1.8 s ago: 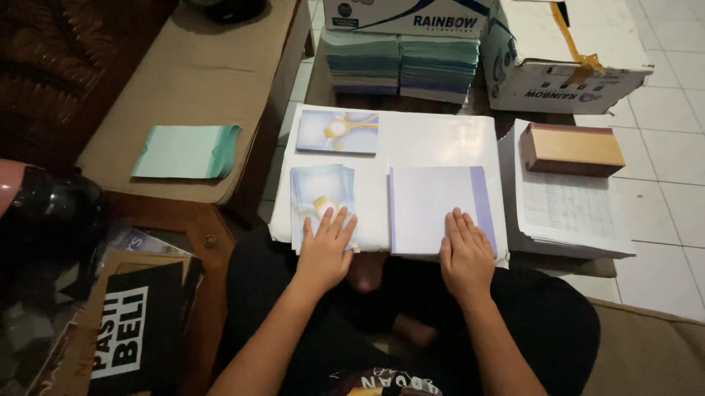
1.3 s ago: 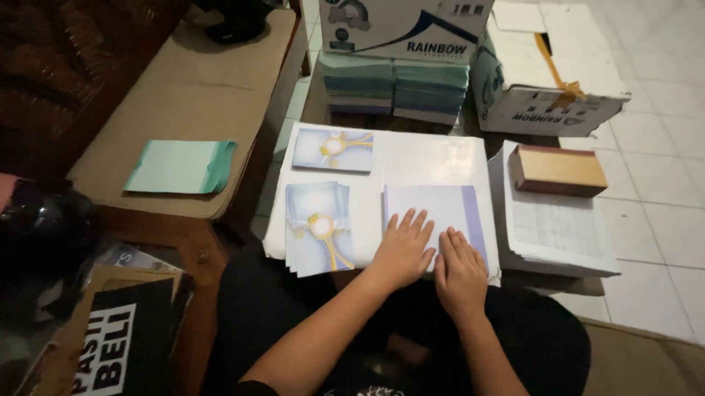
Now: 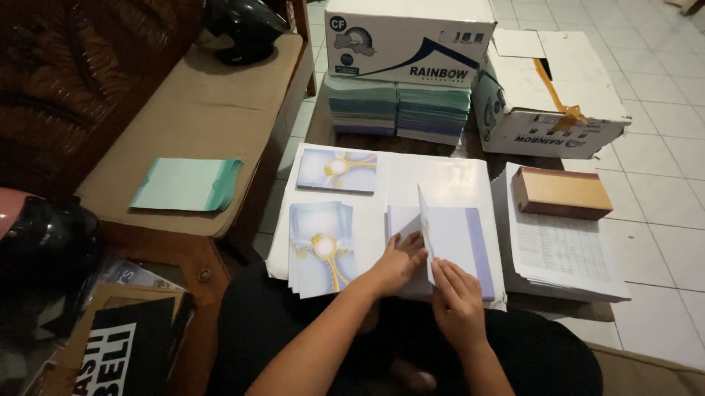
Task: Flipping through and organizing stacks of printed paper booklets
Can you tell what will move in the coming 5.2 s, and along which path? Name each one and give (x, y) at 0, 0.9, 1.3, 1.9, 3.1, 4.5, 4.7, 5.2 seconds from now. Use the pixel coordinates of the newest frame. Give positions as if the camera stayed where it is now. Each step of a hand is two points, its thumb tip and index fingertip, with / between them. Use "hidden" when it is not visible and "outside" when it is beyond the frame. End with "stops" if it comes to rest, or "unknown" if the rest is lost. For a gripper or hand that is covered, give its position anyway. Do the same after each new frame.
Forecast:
lavender printed booklet sheet: (421, 236) (405, 244) (403, 245) (405, 249) (404, 251) (344, 236) (321, 241) (322, 246)
left hand: (427, 252)/(437, 241) (403, 233)/(385, 200) (418, 254)/(414, 226) (422, 239)/(423, 214) (422, 228)/(416, 202) (359, 272)/(379, 243) (346, 290)/(355, 261) (434, 259)/(435, 236)
right hand: (439, 282)/(432, 265) (427, 283)/(426, 257) (435, 273)/(423, 245) (436, 277)/(427, 244) (443, 291)/(426, 257) (443, 269)/(440, 241) stops

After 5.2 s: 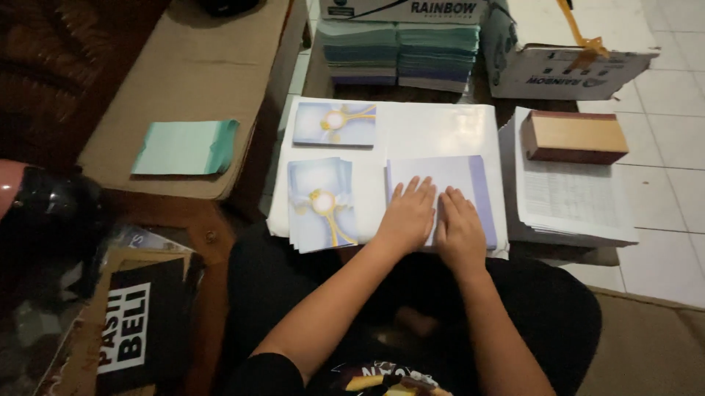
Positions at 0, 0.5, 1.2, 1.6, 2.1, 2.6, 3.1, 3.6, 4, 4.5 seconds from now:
lavender printed booklet sheet: (438, 196) (452, 198) (445, 197) (428, 195) (406, 199) stops
left hand: (433, 211)/(435, 187) (436, 210)/(421, 180) (434, 208)/(435, 186) (429, 209)/(431, 185) (404, 198)/(387, 163) (418, 203)/(411, 177) (424, 188)/(427, 165) (423, 185)/(421, 160) (428, 183)/(428, 161) (425, 179)/(429, 160)
right hand: (443, 216)/(442, 194) (475, 214)/(486, 195) (473, 210)/(493, 192) (453, 222)/(439, 197) (438, 229)/(426, 202) (428, 202)/(423, 176) (440, 234)/(429, 202) (433, 187)/(428, 162) (434, 212)/(432, 185) (440, 227)/(433, 197)

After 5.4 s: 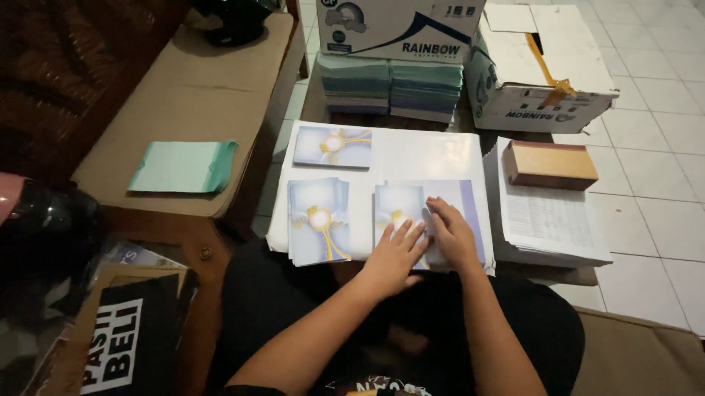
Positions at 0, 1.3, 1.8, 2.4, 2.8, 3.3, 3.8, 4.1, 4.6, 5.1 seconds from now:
lavender printed booklet sheet: (400, 225) (328, 220) stops
lavender printed booklet sheet: (454, 212) (454, 212) (437, 213) (440, 208) (423, 209) (424, 210) (412, 212) (403, 215) stops
lavender printed booklet sheet: hidden hidden hidden (467, 195) (467, 195) (458, 202) (454, 206) stops
left hand: (418, 281)/(427, 240) (429, 228)/(425, 199) (430, 226)/(424, 199) (431, 223)/(423, 202) (418, 204)/(424, 203) (425, 211)/(428, 209) (389, 198)/(402, 198) (409, 214)/(412, 186) (416, 221)/(412, 198) (418, 198)/(419, 177)
right hand: (435, 216)/(427, 203) (448, 209)/(427, 207) (449, 228)/(466, 212) (455, 222)/(465, 210) (430, 235)/(427, 213) (464, 231)/(471, 204) (425, 232)/(422, 209) (431, 239)/(419, 212) (428, 211)/(417, 185) (432, 248)/(425, 218)

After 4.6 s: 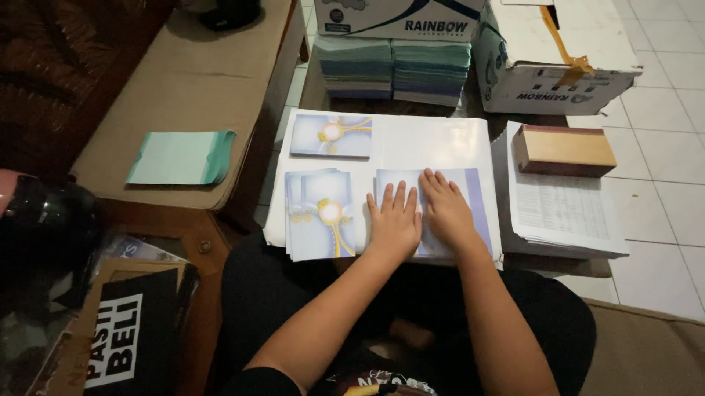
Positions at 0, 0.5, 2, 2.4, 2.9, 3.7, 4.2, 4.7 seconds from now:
lavender printed booklet sheet: (400, 211) (403, 212) (401, 214) (401, 213) (401, 214) (316, 214) (322, 212) (322, 212)
left hand: (419, 215)/(414, 190) (421, 190)/(422, 168) (422, 190)/(425, 172) (420, 190)/(425, 171) (427, 214)/(436, 192) (344, 246)/(349, 216) outside (449, 278)/(443, 275)
right hand: (432, 204)/(421, 177) (435, 243)/(429, 211) (436, 250)/(422, 219) (431, 210)/(425, 182) (436, 215)/(432, 188) stops

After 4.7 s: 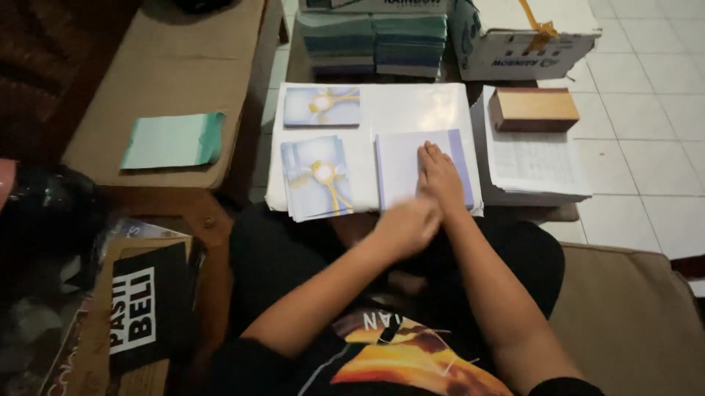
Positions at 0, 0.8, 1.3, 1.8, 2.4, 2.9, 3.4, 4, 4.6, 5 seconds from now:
lavender printed booklet sheet: (420, 171) (421, 167) (426, 160) (408, 165) (401, 160) (393, 168) stops
left hand: (440, 218)/(434, 218) (413, 174)/(422, 155) (421, 169)/(416, 155) (401, 169)/(411, 158) (407, 151)/(392, 150) (404, 166)/(403, 146) (408, 170)/(403, 147) (409, 152)/(414, 133) (404, 151)/(403, 130) (405, 152)/(405, 131)
right hand: (424, 170)/(420, 149) (449, 170)/(466, 161) (455, 165)/(454, 148) (429, 174)/(417, 156) (417, 174)/(414, 155) (420, 181)/(409, 159) (417, 159)/(405, 136) (424, 190)/(414, 164) (420, 196)/(413, 169) (415, 161)/(407, 137)

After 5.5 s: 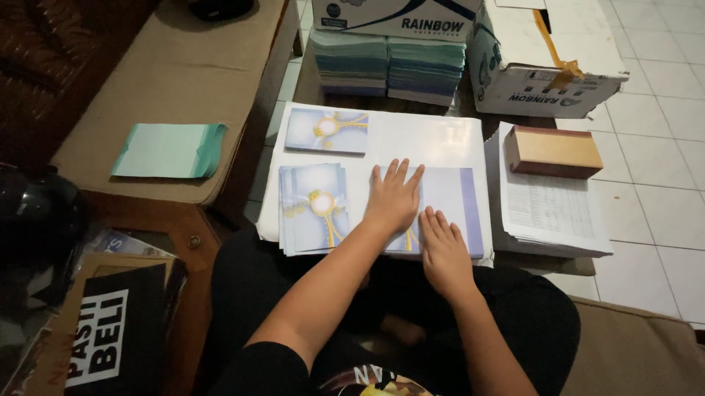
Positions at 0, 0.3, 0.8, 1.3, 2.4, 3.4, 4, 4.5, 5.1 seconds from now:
lavender printed booklet sheet: (395, 210) (395, 210) (395, 208) (392, 215) (321, 206) stops
lavender printed booklet sheet: (449, 200) (449, 200) (449, 200) (449, 200) (449, 200) (424, 200) (409, 197) (397, 203) (395, 206)
left hand: (416, 189)/(421, 169) (418, 187)/(421, 169) (421, 212)/(425, 190) (395, 257)/(419, 236) (433, 222)/(435, 195) (415, 196)/(425, 192) (405, 199)/(408, 203) (401, 203)/(403, 180) (407, 203)/(404, 179)
right hand: (427, 245)/(422, 215) (425, 220)/(420, 190) (424, 218)/(422, 193) (426, 215)/(427, 195) (439, 214)/(436, 198) (441, 220)/(424, 206) (432, 218)/(428, 198) (426, 229)/(416, 200) (423, 199)/(412, 171)

